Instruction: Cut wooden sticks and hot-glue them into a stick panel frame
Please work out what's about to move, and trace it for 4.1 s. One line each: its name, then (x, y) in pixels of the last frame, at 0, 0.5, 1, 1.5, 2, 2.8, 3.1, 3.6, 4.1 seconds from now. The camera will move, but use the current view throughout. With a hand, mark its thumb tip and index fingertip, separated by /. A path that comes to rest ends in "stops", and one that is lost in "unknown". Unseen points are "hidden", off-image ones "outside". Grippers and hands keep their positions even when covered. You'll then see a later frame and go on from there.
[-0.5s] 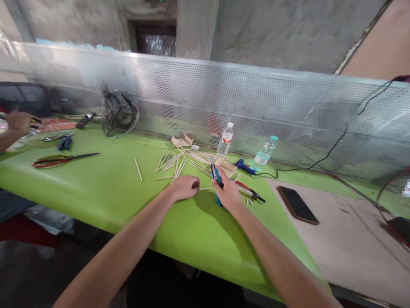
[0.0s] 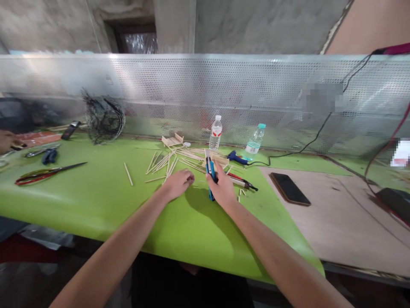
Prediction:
short wooden stick: (193, 180) (200, 172) (201, 173) (203, 174) (204, 174) (187, 167) stops
left hand: (191, 181)/(193, 182) (195, 173)/(195, 176) (197, 176)/(199, 176) (199, 176)/(201, 177) (199, 177)/(203, 179) (190, 167)/(193, 168) (191, 167)/(192, 171) (192, 168)/(191, 173) (193, 170)/(194, 173)
right hand: (208, 173)/(211, 162) (207, 171)/(207, 172) (203, 176)/(206, 175) (203, 175)/(206, 173) (205, 174)/(209, 174) (200, 179)/(202, 178) stops

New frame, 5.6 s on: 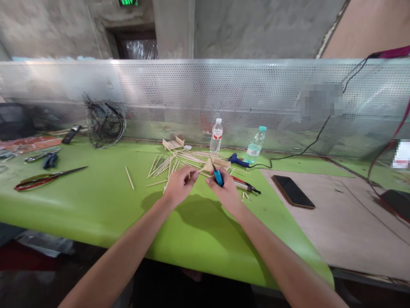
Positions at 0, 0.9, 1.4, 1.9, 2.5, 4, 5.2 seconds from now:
blue and black utility knife: (217, 175) (216, 178) (215, 178) (217, 177) (219, 176) (211, 178) (207, 184)
short wooden stick: (198, 173) (200, 178) (200, 179) (201, 177) (192, 177) (193, 174) (188, 170)
left hand: (197, 174)/(199, 175) (199, 180)/(202, 180) (200, 182)/(202, 181) (198, 179)/(200, 178) (190, 179)/(193, 181) (192, 177)/(193, 177) (190, 171)/(192, 172)
right hand: (208, 178)/(212, 176) (207, 180)/(207, 183) (206, 180)/(207, 183) (209, 177)/(211, 182) (211, 177)/(213, 182) (208, 184)/(213, 176) (201, 187)/(202, 184)

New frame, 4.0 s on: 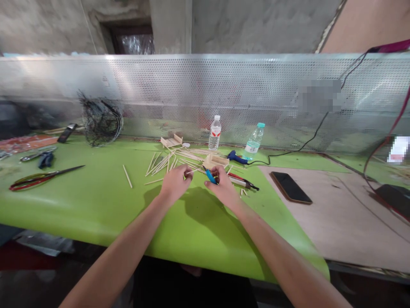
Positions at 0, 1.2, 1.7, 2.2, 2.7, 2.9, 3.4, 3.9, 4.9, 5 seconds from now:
short wooden stick: (192, 172) (187, 167) (188, 167) (195, 170) (199, 174) stops
left hand: (191, 174)/(192, 175) (189, 169)/(191, 169) (191, 167)/(191, 170) (194, 172)/(195, 171) (198, 176)/(199, 175) (198, 175)/(199, 174) (199, 177)/(200, 176) (199, 178)/(201, 179) (196, 176)/(197, 176) (196, 177)/(196, 176)
right hand: (206, 181)/(211, 173) (199, 184)/(201, 181) (203, 182)/(206, 181) (208, 174)/(208, 173) (208, 176)/(210, 179) (208, 176)/(210, 179) (209, 176)/(211, 179) (207, 178)/(210, 180) (210, 174)/(208, 174) (209, 174)/(208, 173)

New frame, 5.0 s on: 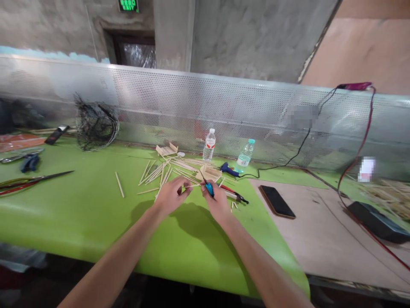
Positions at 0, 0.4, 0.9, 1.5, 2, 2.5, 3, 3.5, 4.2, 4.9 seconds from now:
blue and black utility knife: (209, 188) (207, 190) (208, 189) (195, 201) (191, 227) (190, 227) (188, 229) (183, 230) (177, 225) (187, 214)
short wooden stick: (194, 186) (192, 189) (194, 188) (177, 212) (172, 226) (173, 223) (172, 224) (168, 229) (169, 225) (172, 219)
left hand: (190, 189)/(190, 188) (191, 190)/(190, 190) (189, 190)/(191, 190) (170, 216)/(175, 219) (169, 230)/(171, 233) (169, 229)/(169, 233) (169, 230)/(170, 235) (162, 236)/(166, 232) (163, 237)/(167, 232) (172, 233)/(177, 219)
right hand: (202, 186)/(201, 185) (199, 189)/(199, 189) (201, 187)/(202, 190) (198, 204)/(199, 209) (197, 232)/(197, 234) (195, 233)/(197, 235) (196, 237)/(195, 239) (199, 244)/(191, 237) (193, 246)/(184, 235) (191, 218)/(193, 223)

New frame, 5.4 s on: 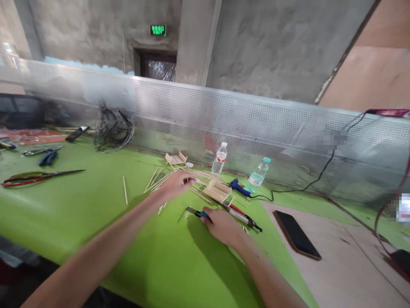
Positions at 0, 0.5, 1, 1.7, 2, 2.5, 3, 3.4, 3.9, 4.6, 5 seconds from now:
blue and black utility knife: (202, 215) (203, 212) (207, 206) (207, 204) (207, 203) (207, 203) (207, 204) (207, 203) (207, 204) (209, 202) (211, 200)
short wooden stick: (192, 180) (186, 178) (184, 178) (186, 185) (187, 187) (188, 188) (189, 189) (189, 188) (188, 188) (190, 185) (194, 187)
left hand: (192, 182)/(196, 183) (187, 176)/(191, 176) (186, 179)/(192, 173) (186, 186)/(187, 187) (184, 190)/(186, 192) (188, 195)/(192, 194) (185, 193)/(184, 196) (187, 191)/(194, 188) (186, 192)/(186, 195) (191, 185)/(194, 181) (196, 184)/(200, 180)
right hand: (203, 217)/(206, 220) (202, 214)/(204, 219) (206, 208)/(207, 212) (206, 206)/(208, 211) (205, 206)/(208, 211) (206, 205)/(209, 212) (205, 206)/(208, 212) (206, 206)/(209, 212) (205, 205)/(208, 211) (207, 204)/(209, 210) (208, 202)/(210, 209)

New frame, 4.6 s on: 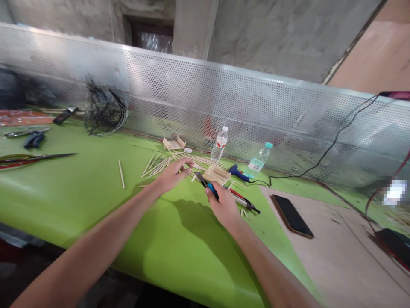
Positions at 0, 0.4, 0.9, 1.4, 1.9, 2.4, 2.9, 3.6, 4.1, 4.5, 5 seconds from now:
left hand: (191, 170)/(194, 166) (197, 168)/(201, 165) (199, 178)/(201, 163) (200, 179)/(201, 164) (199, 179)/(201, 163) (200, 179)/(201, 165) (200, 180)/(202, 170) stops

